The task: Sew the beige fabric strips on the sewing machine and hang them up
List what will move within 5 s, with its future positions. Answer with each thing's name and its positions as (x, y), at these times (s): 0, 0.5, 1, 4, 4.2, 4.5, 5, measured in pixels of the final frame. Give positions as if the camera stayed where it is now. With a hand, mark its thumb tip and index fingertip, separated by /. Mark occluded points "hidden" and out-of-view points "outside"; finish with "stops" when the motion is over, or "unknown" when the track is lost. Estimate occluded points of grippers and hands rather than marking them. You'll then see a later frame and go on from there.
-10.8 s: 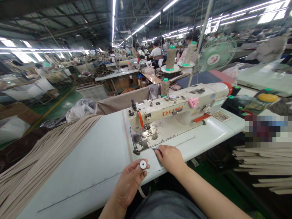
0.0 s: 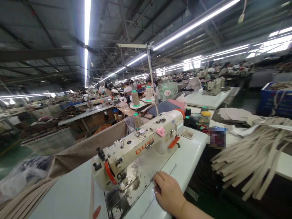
thread snips: hidden hidden hidden hidden hidden (146, 191) (122, 198)
beige fabric strip: (92, 204) (96, 206) (101, 209) outside outside outside outside
right hand: (160, 189)/(156, 185) (160, 188)/(155, 184) (160, 184)/(153, 179) unknown

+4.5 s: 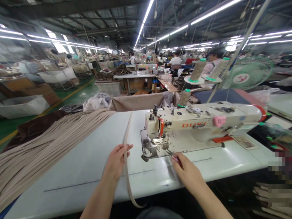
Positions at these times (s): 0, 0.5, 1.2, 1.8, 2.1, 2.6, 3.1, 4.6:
thread snips: (176, 159) (154, 149) (148, 159) (151, 165) (147, 167) (148, 164) stops
beige fabric strip: (125, 155) (123, 157) (127, 159) (135, 165) (136, 165) (138, 165) (138, 165) (137, 167)
left hand: (128, 145)/(127, 146) (125, 160)/(127, 153) (133, 160)/(130, 154) (140, 166)/(138, 162) (141, 167)/(139, 159) (143, 169)/(139, 156) (144, 168)/(139, 156) (142, 174)/(142, 166)
right hand: (173, 157)/(173, 157) (156, 153)/(157, 153) (151, 160)/(152, 161) (150, 166)/(151, 168) (148, 168)/(148, 169) (149, 164)/(150, 165) (149, 164)/(149, 166) (145, 166)/(145, 168)

